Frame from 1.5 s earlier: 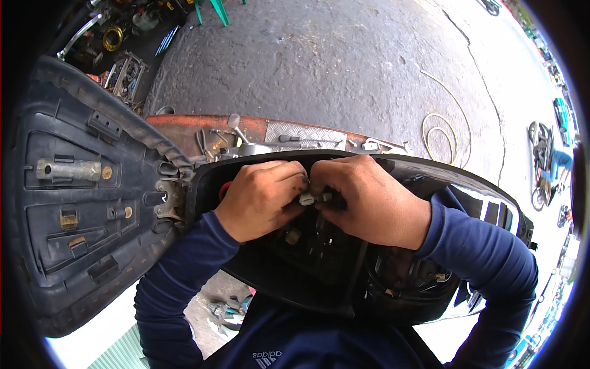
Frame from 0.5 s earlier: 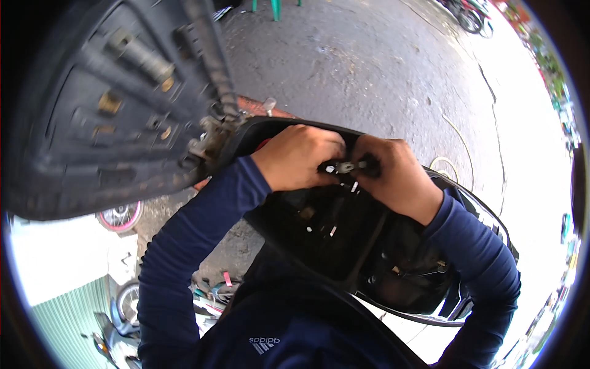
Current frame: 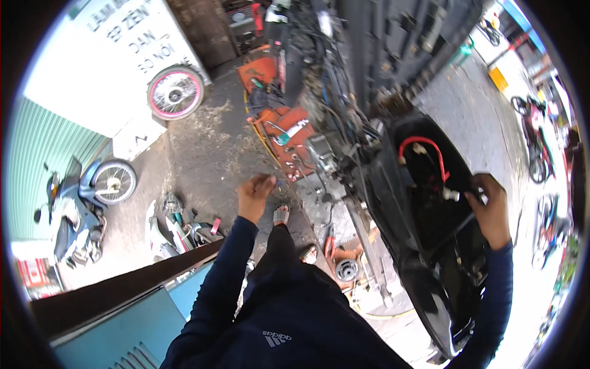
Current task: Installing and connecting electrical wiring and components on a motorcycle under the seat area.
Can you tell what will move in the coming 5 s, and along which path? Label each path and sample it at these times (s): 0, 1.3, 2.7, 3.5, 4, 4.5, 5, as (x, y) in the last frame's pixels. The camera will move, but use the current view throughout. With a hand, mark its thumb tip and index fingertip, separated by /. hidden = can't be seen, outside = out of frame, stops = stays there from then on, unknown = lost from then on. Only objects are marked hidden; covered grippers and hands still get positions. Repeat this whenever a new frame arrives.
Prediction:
coil-spring pick tool: hidden hidden hidden hidden (263, 4) (213, 49) (202, 110)
left hand: (271, 181)/(272, 183) (159, 183)/(162, 188) (237, 7)/(235, 9) (232, 1)/(229, 3) (259, 3)/(259, 3) (209, 44)/(215, 47) (208, 104)/(214, 114)
right hand: (471, 194)/(474, 182) (223, 92)/(228, 93) outside (244, 69)/(249, 78) (250, 26)/(256, 29) (213, 50)/(213, 55) (204, 106)/(205, 112)

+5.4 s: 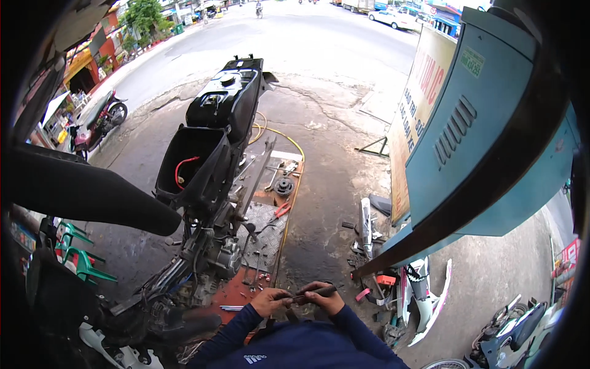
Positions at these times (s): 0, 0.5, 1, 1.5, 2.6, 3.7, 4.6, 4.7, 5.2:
coil-spring pick tool: (318, 292) (292, 178) (249, 91) (201, 99) (186, 116) (183, 116) (189, 120) stops
left hand: (292, 301)/(294, 300) (267, 199)/(269, 203) (205, 162)/(199, 157) (206, 179)/(202, 169) (205, 180)/(197, 170) (218, 200)/(214, 201) (199, 159)/(186, 158) (199, 160)/(184, 158) (198, 158)/(175, 142)
right hand: (308, 294)/(303, 291) (290, 181)/(286, 187) (247, 102)/(240, 101) (204, 104)/(195, 107) (187, 121)/(183, 123) (184, 120)/(180, 124) (191, 127)/(185, 129) stops

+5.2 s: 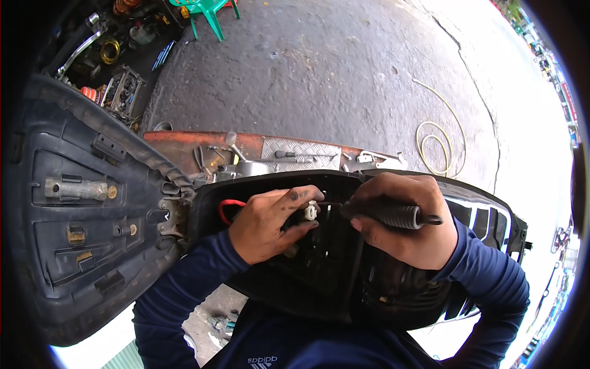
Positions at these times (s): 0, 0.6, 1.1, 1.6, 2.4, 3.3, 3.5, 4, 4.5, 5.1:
coil-spring pick tool: (389, 214) (379, 252) (370, 253) (365, 266) (363, 275) (370, 263) (369, 262) (371, 254) (370, 276) (377, 258)
left hand: (311, 223)/(321, 181) (308, 229)/(314, 221) (301, 235)/(316, 222) (303, 232)/(313, 223) (302, 233)/(311, 225) (301, 231)/(313, 217) (302, 230)/(313, 217) (303, 232)/(315, 220) (300, 229)/(315, 217) (300, 223)/(322, 201)
right hand: (365, 225)/(363, 207) (357, 257)/(360, 238) (351, 259)/(358, 239) (349, 258)/(347, 242) (345, 265)/(350, 250) (360, 267)/(355, 240) (360, 266)/(354, 239) (352, 259)/(351, 234) (355, 265)/(358, 248) (352, 257)/(349, 233)

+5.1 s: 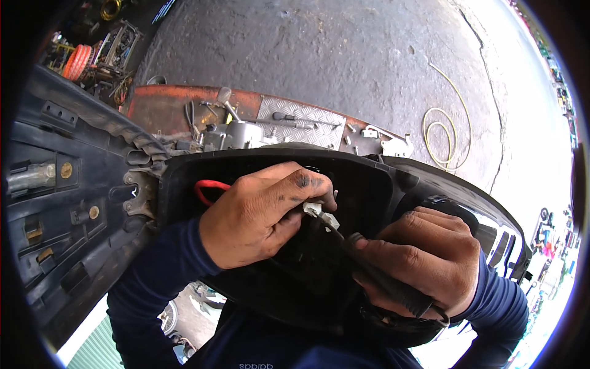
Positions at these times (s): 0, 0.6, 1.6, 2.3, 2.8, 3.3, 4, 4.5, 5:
white plastic wire connector: (319, 214) (322, 216) (318, 213) (317, 218) (318, 223) (326, 228) (317, 215) (320, 219) (317, 215)
coil-spring pick tool: (395, 285) (385, 291) (380, 291) (380, 301) (380, 311) (378, 312) (378, 290) (380, 322) (379, 318)
left hand: (297, 213)/(332, 194) (299, 215)/(339, 190) (293, 210)/(319, 197) (290, 209)/(315, 203) (299, 215)/(316, 207) (302, 218)/(321, 212) (290, 208)/(315, 201) stops
right hand: (361, 275)/(366, 248) (363, 271)/(363, 249) (359, 271)/(360, 247) (354, 270)/(353, 253) (353, 277)/(350, 258) (357, 277)/(354, 258) (362, 273)/(355, 248) (356, 273)/(349, 258) (355, 274)/(350, 253)

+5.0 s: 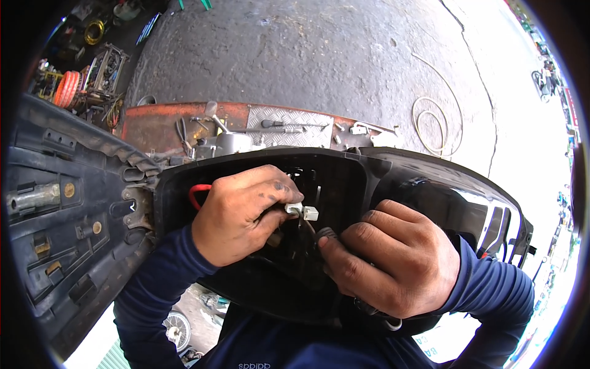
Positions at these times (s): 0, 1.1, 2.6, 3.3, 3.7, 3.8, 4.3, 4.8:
white plastic wire connector: (301, 210) (301, 210) (301, 200) (302, 198) (302, 185) (301, 185) (301, 187) (292, 198)
coil-spring pick tool: (369, 304) (367, 289) (391, 224) (386, 208) (377, 165) (376, 162) (374, 164) (364, 257)
thin red wires in black sleeve: hidden hidden (268, 193) (271, 189) (272, 180) (270, 179) (270, 183) (268, 188)
left hand: (282, 210)/(297, 198) (280, 207)/(295, 197) (277, 204)/(298, 185) (291, 206)/(302, 185) (292, 191)/(300, 172) (290, 189)/(298, 172) (288, 192)/(299, 175) (283, 200)/(295, 185)
right hand: (342, 263)/(330, 242) (342, 265)/(335, 237) (362, 239)/(347, 208) (358, 228)/(350, 206) (352, 199)/(342, 178) (350, 196)/(340, 176) (351, 194)/(339, 174) (351, 249)/(339, 228)

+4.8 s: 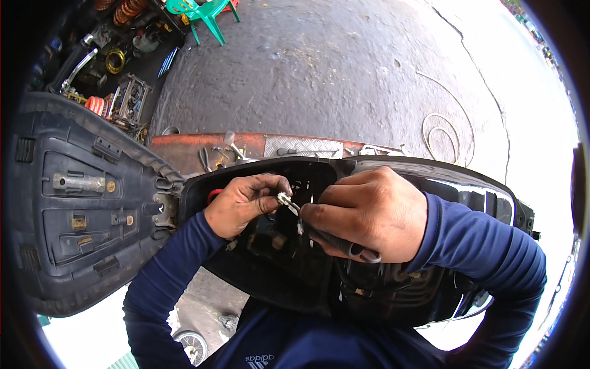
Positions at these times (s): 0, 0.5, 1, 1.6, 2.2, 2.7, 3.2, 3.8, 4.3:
white plastic wire connector: (288, 202) (289, 204) (290, 205) (288, 204) (289, 205) (288, 203) (300, 190) (287, 173) (287, 170)
coil-spring pick tool: (339, 242) (345, 250) (349, 261) (339, 232) (338, 226) (342, 226) (316, 164) (296, 155) (294, 152)
left hand: (280, 203)/(291, 192) (281, 205)/(292, 194) (281, 207)/(291, 195) (281, 208)/(292, 193) (282, 209)/(292, 197) (280, 206)/(290, 194) (291, 196)/(296, 184) (280, 182)/(286, 171) (273, 183)/(277, 180)
right hand: (330, 237)/(314, 215) (336, 240)/(333, 223) (328, 244)/(315, 219) (327, 233)/(315, 211) (327, 231)/(313, 211) (332, 231)/(320, 207) (319, 181)/(322, 165) (298, 176)/(302, 163) (290, 176)/(296, 169)

